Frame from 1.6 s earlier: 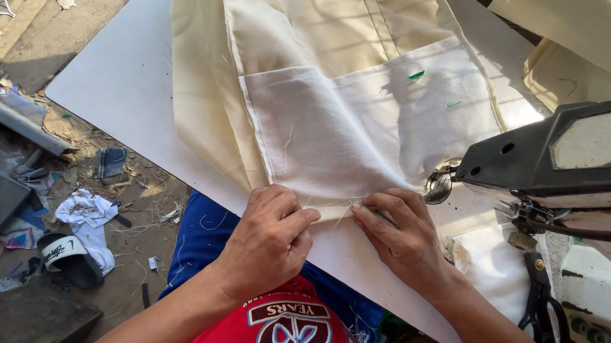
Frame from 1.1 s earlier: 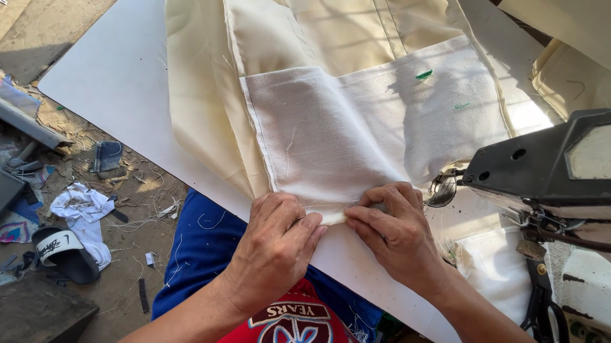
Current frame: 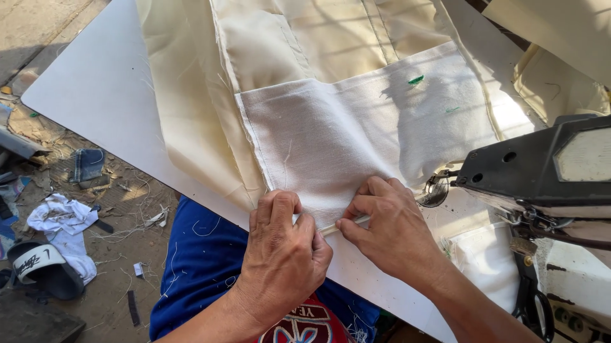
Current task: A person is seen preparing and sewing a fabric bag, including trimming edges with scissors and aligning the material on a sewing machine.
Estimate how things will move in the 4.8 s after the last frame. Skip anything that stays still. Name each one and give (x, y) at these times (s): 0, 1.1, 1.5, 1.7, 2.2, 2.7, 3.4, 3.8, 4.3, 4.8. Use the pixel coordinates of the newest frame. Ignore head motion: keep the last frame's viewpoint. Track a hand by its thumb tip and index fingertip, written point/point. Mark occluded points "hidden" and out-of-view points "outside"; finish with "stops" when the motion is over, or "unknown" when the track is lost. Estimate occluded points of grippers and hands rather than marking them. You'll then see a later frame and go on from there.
cream and white fabric bag with green handles: (327, 88) (294, 170) (305, 152) (307, 156) (318, 160) (315, 159) (309, 170) (312, 165) (326, 149) (324, 142)
left hand: (315, 233)/(304, 231) (376, 282)/(364, 279) (382, 256)/(385, 238) (400, 251)/(407, 234) (387, 275)/(385, 268) (397, 225)/(426, 239) (396, 237)/(418, 239) (401, 235)/(423, 235) (414, 218)/(437, 221) (393, 239)/(416, 238)

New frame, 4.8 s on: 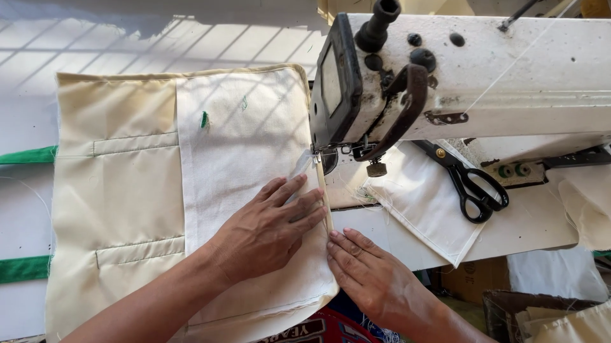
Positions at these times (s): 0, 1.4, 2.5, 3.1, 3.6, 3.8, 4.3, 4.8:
left hand: (305, 228)/(325, 212) (333, 202)/(323, 216) (335, 201)/(325, 216) (344, 207)/(333, 216) (346, 213)/(333, 217) (336, 212)/(322, 220) (315, 238)/(318, 223) (314, 241)/(320, 221)
right hand: (342, 274)/(324, 258) (342, 274)/(334, 259) (345, 273)/(337, 265) (344, 271)/(338, 263) (346, 274)/(334, 261) (345, 278)/(329, 261) (338, 277)/(321, 262) (338, 276)/(322, 258)

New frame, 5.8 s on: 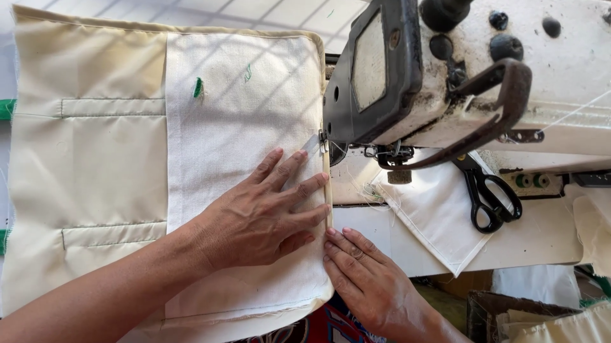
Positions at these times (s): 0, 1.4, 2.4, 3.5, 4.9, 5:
cream and white fabric bag with green handles: (172, 173) (170, 134) (171, 108) (170, 100) (180, 52) (180, 42)
left hand: (315, 234)/(326, 211) (313, 190)/(324, 171) (305, 178)/(320, 165) (299, 179)/(324, 173) (311, 187)/(312, 173) (310, 181)/(313, 170)
right hand: (337, 278)/(320, 257) (336, 234)/(320, 220) (333, 212)/(320, 200) (336, 199)/(321, 187) (333, 188)/(319, 163) (332, 184)/(320, 159)

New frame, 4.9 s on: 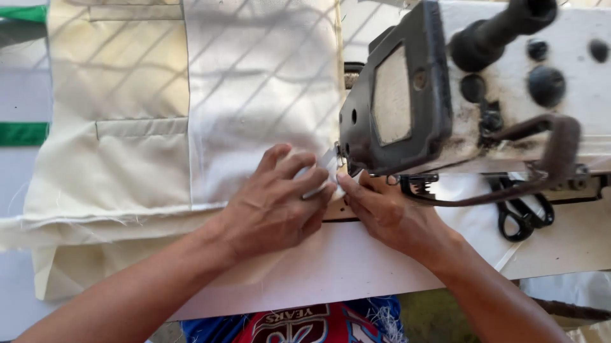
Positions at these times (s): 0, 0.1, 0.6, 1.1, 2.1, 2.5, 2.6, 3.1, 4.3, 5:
cream and white fabric bag with green handles: (193, 76) (192, 67) (193, 63) (190, 63) (204, 58) (213, 47) (208, 51) (212, 50) (217, 57) (211, 70)
left hand: (328, 205)/(329, 190) (327, 199)/(330, 187) (316, 178)/(311, 187) (317, 169)/(312, 172) (314, 161)/(308, 169) (286, 203)/(295, 185) (306, 195)/(307, 184) (313, 191)/(310, 188) (315, 192)/(315, 188) (316, 181)/(308, 184)
right hand: (350, 200)/(335, 177) (350, 197)/(336, 173) (350, 195)/(337, 174) (335, 190)/(333, 166) (346, 182)/(340, 179) (328, 194)/(319, 188) (329, 193)/(318, 186) (338, 194)/(328, 182) (334, 189)/(323, 185) (332, 186)/(322, 177)

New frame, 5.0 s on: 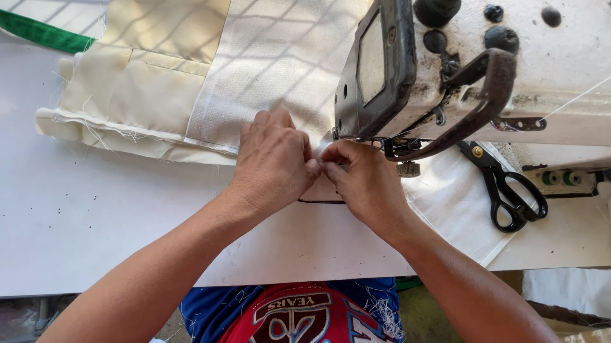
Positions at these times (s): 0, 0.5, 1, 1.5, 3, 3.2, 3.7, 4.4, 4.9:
cream and white fabric bag with green handles: (218, 50) (216, 48) (219, 51) (189, 80) (180, 82) (179, 91) (172, 95) (169, 96) (166, 112)
left hand: (311, 159)/(304, 162) (312, 173)/(308, 174) (307, 166)/(305, 165) (316, 179)/(312, 188) (326, 173)/(327, 167) (328, 169)/(324, 167) (327, 168)/(323, 167) (324, 165)/(324, 168) (321, 171)/(314, 173)
right hand: (326, 164)/(318, 156) (350, 169)/(345, 160) (338, 173)/(332, 165) (333, 177)/(329, 175) (324, 185)/(333, 158) (329, 185)/(334, 159) (326, 198)/(333, 156) (319, 206)/(334, 160) (317, 203)/(331, 158)

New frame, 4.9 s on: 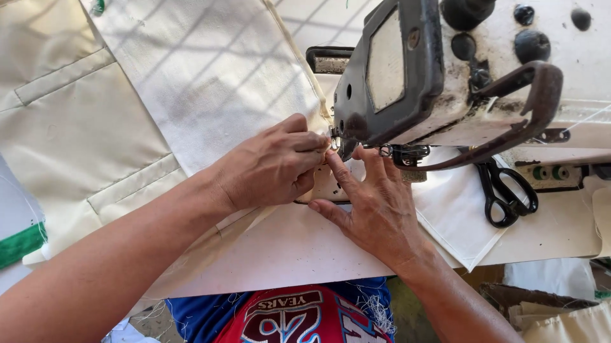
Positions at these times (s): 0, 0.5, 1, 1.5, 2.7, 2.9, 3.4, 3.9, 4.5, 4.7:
cream and white fabric bag with green handles: (151, 110) (151, 112) (140, 122) (152, 223) (146, 228) (152, 227) (146, 234) stops
left hand: (321, 171)/(313, 173) (322, 169)/(319, 167) (322, 167)/(319, 166) (332, 178)/(333, 164) (316, 263)/(308, 269) (302, 253)/(296, 259) (321, 266)/(297, 259) (286, 275)/(298, 263) (282, 282)/(290, 271) (284, 286)/(289, 270)
right hand: (315, 203)/(329, 156) (309, 209)/(328, 155) (311, 203)/(328, 155) (327, 206)/(332, 155) (338, 195)/(337, 154) (333, 203)/(335, 183) (315, 228)/(309, 228) (311, 237)/(302, 239) (309, 237)/(300, 238) (308, 240)/(306, 236)

